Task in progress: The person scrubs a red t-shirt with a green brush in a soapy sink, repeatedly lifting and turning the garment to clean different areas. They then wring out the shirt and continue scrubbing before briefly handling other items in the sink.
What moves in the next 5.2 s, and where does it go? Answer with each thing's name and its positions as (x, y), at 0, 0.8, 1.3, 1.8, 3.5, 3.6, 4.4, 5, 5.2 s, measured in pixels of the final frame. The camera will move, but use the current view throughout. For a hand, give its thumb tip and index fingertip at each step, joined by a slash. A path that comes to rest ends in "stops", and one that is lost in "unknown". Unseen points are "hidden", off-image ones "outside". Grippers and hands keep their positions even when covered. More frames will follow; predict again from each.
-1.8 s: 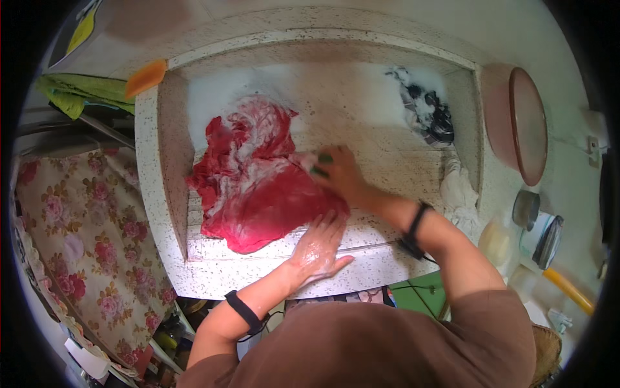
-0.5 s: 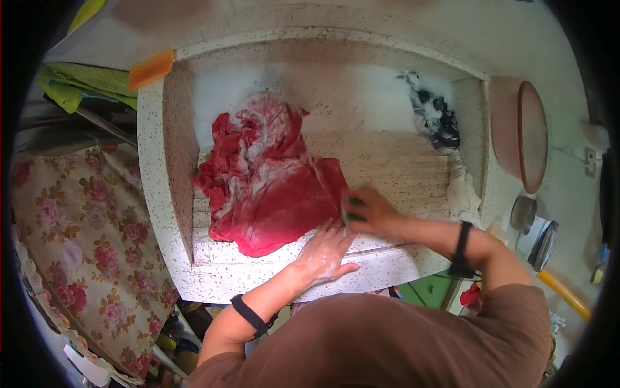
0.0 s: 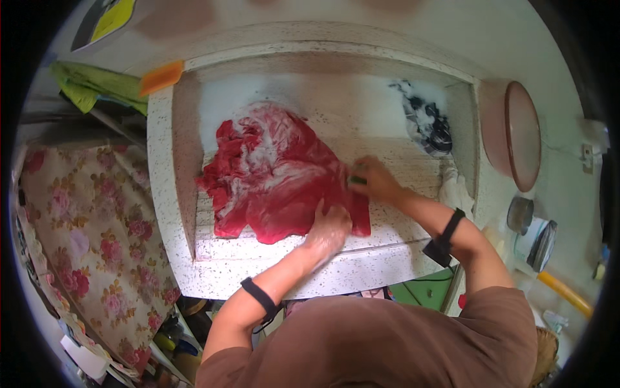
red t-shirt: (279, 179) (282, 179) (273, 174) (281, 170) (311, 154) (311, 156) (302, 159) (302, 153) (298, 160)
green scrub brush: (356, 178) (332, 149) (300, 204) (380, 197) (351, 175) (331, 183) (353, 133) (296, 227) (301, 127)
left hand: (347, 234)/(346, 221) (341, 253)/(329, 219) (321, 271)/(314, 232) (319, 197)/(316, 196) (293, 246)/(296, 232) (293, 246)/(295, 233) (282, 252)/(283, 241) (282, 256)/(289, 242) (281, 259)/(290, 243)
right hand: (346, 204)/(342, 188) (324, 163)/(324, 151) (306, 186)/(304, 175) (359, 178)/(359, 169) (344, 186)/(346, 167) (328, 201)/(326, 181) (335, 147)/(339, 144) (299, 195)/(300, 190) (296, 151)/(298, 146)

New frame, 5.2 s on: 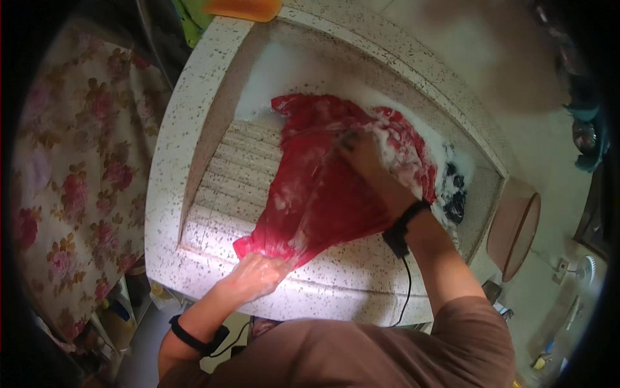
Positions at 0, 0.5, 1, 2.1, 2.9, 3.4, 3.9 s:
red t-shirt: (334, 177) (330, 172) (335, 166) (335, 161) (333, 148) (346, 173) (328, 180)
green scrub brush: (346, 142) (325, 144) (285, 217) hidden (433, 195) (457, 246) (435, 253)
left hand: (275, 272)/(290, 258) (275, 271)/(294, 253) (258, 267)/(287, 247) (273, 230)/(280, 219) (251, 210)/(259, 200) (226, 207)/(236, 201) (225, 233)/(247, 231)
right hand: (330, 164)/(333, 159) (308, 164)/(308, 160) (303, 208)/(303, 200) (419, 186)/(420, 184) (422, 165)/(424, 162) (450, 213)/(446, 213) (421, 222)/(424, 218)

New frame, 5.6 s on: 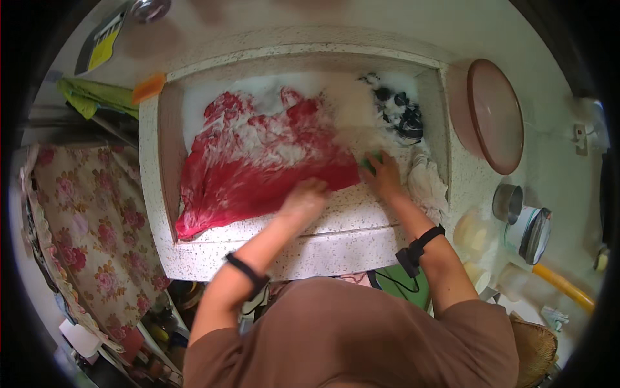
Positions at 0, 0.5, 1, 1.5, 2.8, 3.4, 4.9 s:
red t-shirt: (260, 163) (269, 162) (271, 163) (266, 164) (262, 161) (257, 170) (248, 170)
green scrub brush: (371, 164) (351, 208) (350, 203) (327, 142) (291, 125) (305, 160) (272, 216)
left hand: (317, 200)/(316, 192) (350, 237)/(351, 221) (352, 251)/(352, 223) (317, 210)/(318, 205) (323, 240)/(321, 216) (276, 260)/(277, 255) (256, 255)/(261, 242)
right hand: (362, 174)/(365, 158) (346, 205)/(342, 188) (341, 203)/(335, 187) (323, 155)/(320, 141) (290, 137)/(291, 129) (301, 177)/(300, 168) (294, 191)/(292, 187)

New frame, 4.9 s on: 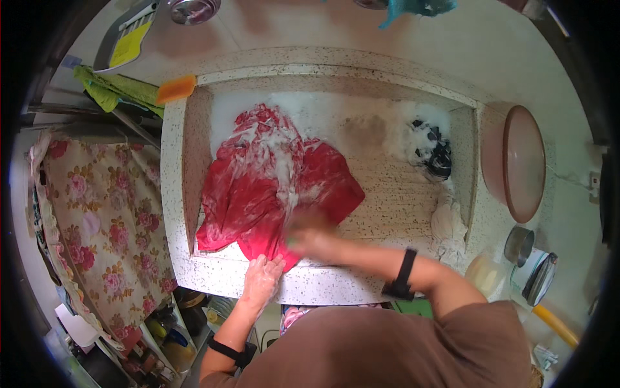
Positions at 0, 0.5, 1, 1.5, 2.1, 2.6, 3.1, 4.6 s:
red t-shirt: (276, 189) (275, 189) (266, 189) (261, 186) (232, 206) (235, 146) (312, 173) (284, 179)
green scrub brush: (293, 236) (280, 238) (378, 185) (327, 197) (332, 180) (358, 170) (384, 160) (334, 153)
left hand: (275, 275)/(282, 264) (275, 273)/(282, 260) (321, 235)/(320, 217) (313, 213)/(314, 206) (144, 250)/(155, 237) (83, 161)/(90, 139) (254, 253)/(263, 240) (259, 278)/(264, 249)
right hand: (318, 214)/(318, 210) (296, 221)/(300, 212) (364, 189)/(363, 180) (327, 211)/(319, 197) (294, 189)/(294, 182) (408, 95)/(410, 87) (376, 175)/(383, 157) (311, 165)/(314, 164)

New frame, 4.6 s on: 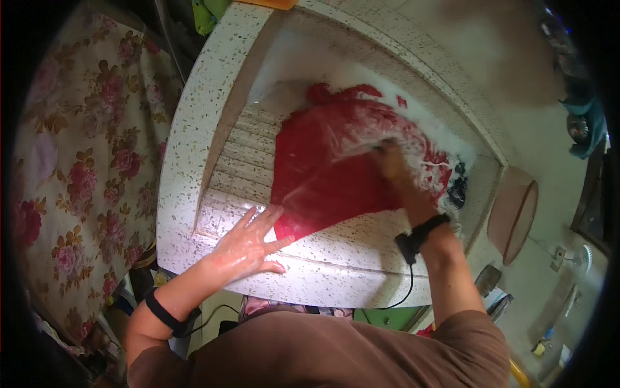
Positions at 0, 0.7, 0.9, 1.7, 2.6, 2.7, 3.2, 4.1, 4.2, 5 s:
red t-shirt: (344, 163) (356, 165) (359, 158) (332, 169) (342, 168) (333, 170) (336, 164) (325, 176) (325, 174) (317, 174)
green scrub brush: (380, 150) (386, 191) (410, 179) (311, 186) (296, 223) (379, 178) (432, 215) (387, 160) (341, 199) (385, 165)
left hand: (281, 274)/(292, 238) (276, 263)/(285, 234) (302, 238)/(309, 218) (265, 267)/(275, 255) (247, 251)/(256, 247) (243, 253)/(250, 248) (303, 233)/(305, 227) (303, 270)/(293, 271) (297, 271)/(288, 271) (278, 275)/(271, 275)
right hand: (357, 154)/(358, 153) (371, 188)/(376, 185) (401, 184)/(408, 175) (321, 188)/(318, 180) (332, 199)/(333, 192) (369, 179)/(373, 174) (402, 209)/(400, 202) (365, 171)/(370, 167) (345, 198)/(349, 192) (371, 170)/(374, 166)

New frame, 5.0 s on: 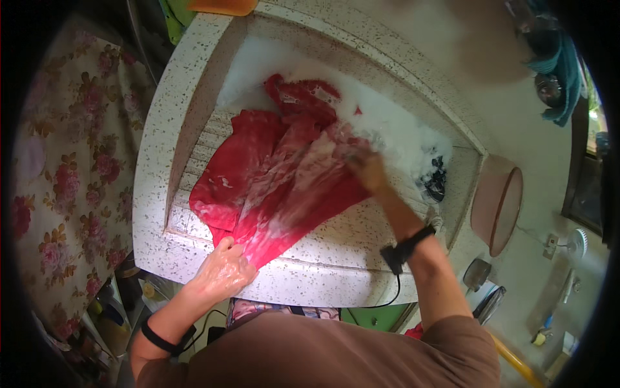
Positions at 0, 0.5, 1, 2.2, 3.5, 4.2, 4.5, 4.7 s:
red t-shirt: (283, 173) (281, 174) (292, 164) (297, 180) (301, 180) (297, 176) (296, 178) (294, 180)
green scrub brush: (355, 161) (318, 180) (384, 172) (346, 142) (328, 149) (294, 228) (305, 186) (309, 139)
left hand: (249, 274)/(242, 274) (236, 269)/(233, 270) (299, 230)/(296, 209) (318, 267)/(314, 259) (313, 265)/(316, 243) (289, 267)/(298, 251) stops
right hand: (341, 167)/(344, 164) (313, 191)/(314, 183) (373, 172)/(377, 168) (330, 157)/(333, 145) (329, 155)/(330, 142) (319, 181)/(311, 182) (307, 185)/(301, 179) (298, 168)/(288, 170)

